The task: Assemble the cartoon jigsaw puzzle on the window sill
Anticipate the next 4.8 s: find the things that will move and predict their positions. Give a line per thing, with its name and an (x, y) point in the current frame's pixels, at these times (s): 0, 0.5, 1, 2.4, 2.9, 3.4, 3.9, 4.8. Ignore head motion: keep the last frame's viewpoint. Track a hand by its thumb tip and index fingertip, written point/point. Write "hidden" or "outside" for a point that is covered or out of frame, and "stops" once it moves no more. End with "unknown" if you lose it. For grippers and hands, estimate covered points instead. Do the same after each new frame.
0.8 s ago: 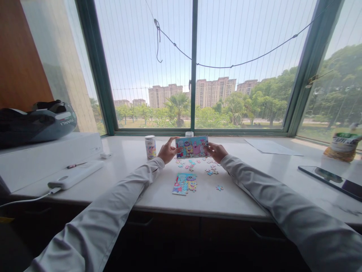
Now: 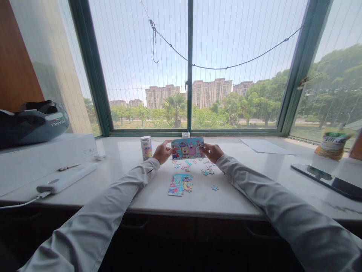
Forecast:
left hand: (178, 149)/(173, 142) (176, 150)/(175, 147) (176, 151)/(174, 140) (174, 150)/(175, 153) (175, 149)/(176, 151) (179, 160)/(173, 137) (179, 162)/(174, 138) (178, 152)/(172, 140)
right hand: (200, 149)/(199, 151) (200, 149)/(199, 151) (200, 150)/(199, 152) (199, 150)/(203, 154) stops

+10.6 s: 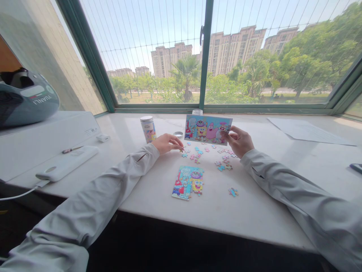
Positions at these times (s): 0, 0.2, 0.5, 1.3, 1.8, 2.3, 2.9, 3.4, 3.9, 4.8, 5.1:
cartoon puzzle reference card: (208, 129) (207, 129) (208, 129) (183, 123) (183, 124) (186, 126) (187, 127) (188, 128) (188, 127) (192, 133) (192, 134)
pink jigsaw piece: hidden hidden hidden (186, 157) (187, 158) (204, 174) (207, 189) stops
left hand: (183, 149)/(183, 148) (185, 148)/(185, 147) (187, 153)/(188, 153) (177, 126)/(174, 137) (178, 128)/(174, 137) (180, 129)/(176, 138) (181, 131)/(176, 139) (181, 131)/(176, 140) (181, 131)/(175, 141) (186, 135)/(179, 142) (187, 134)/(182, 141)
right hand: (221, 133)/(221, 132) (220, 133)/(220, 133) (220, 133)/(221, 133) (202, 145)/(204, 148) (184, 158)/(189, 155) (204, 174)/(204, 172) (200, 190)/(213, 175) (203, 195)/(212, 176) (203, 191)/(212, 176) (210, 145)/(216, 151) (208, 146)/(215, 156)

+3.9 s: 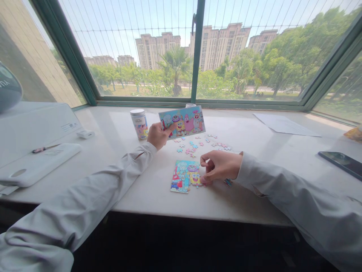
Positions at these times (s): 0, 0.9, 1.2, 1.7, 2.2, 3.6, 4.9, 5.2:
cartoon puzzle reference card: (183, 122) (187, 127) (188, 129) (188, 129) (189, 133) (194, 134) stops
left hand: (176, 126)/(170, 136) (181, 129)/(175, 137) (183, 128)/(178, 136) (181, 129)/(176, 135) (183, 131)/(179, 136) (186, 130)/(181, 138) (183, 131)/(181, 139) (184, 130)/(178, 142)
right hand: (201, 183)/(209, 169) (205, 139)/(211, 145) (203, 140)/(210, 149) (205, 146)/(211, 120) (204, 152)/(211, 118) (206, 138)/(210, 149) (209, 135)/(210, 142) (210, 135)/(210, 141)

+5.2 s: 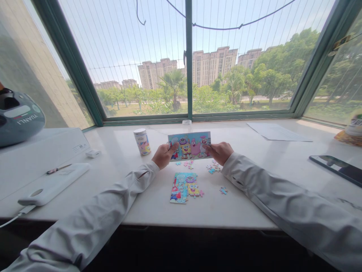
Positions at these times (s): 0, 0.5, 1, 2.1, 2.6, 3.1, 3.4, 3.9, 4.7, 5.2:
cartoon puzzle reference card: (189, 146) (190, 146) (190, 146) (190, 146) (189, 146) (189, 146) (190, 146) (190, 144) (183, 136) (183, 136)
left hand: (180, 145)/(176, 155) (180, 144)/(170, 162) (181, 143)/(170, 162) (180, 144)/(169, 161) (180, 144)/(170, 161) (181, 144)/(169, 161) (180, 144)/(169, 161) (182, 148)/(178, 159) (175, 142)/(173, 151) (176, 142)/(174, 150)
right hand: (205, 147)/(207, 153) (205, 146)/(208, 153) (204, 147)/(207, 153) (204, 147)/(207, 153) (204, 147)/(207, 153) (204, 147)/(207, 154) (204, 147)/(207, 153) (205, 145)/(207, 152) (216, 139)/(222, 148) (214, 149)/(221, 151)

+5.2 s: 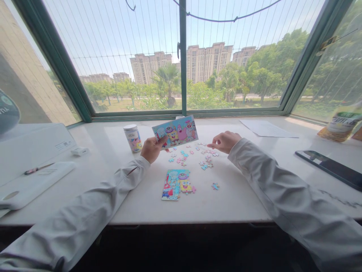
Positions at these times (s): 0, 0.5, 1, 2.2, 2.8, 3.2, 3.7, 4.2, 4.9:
pale multicolored jigsaw piece: (210, 165) (210, 165) (210, 165) (211, 167) (212, 167) (215, 169) (222, 168) (220, 167) (217, 167)
right hand: (206, 145)/(214, 147) (209, 164)/(207, 159) (213, 169)/(209, 163) (213, 170)/(211, 164) (213, 171)/(212, 165) (216, 171)/(217, 166) (221, 169)/(224, 166) (219, 168)/(222, 166) (217, 168)/(217, 164)

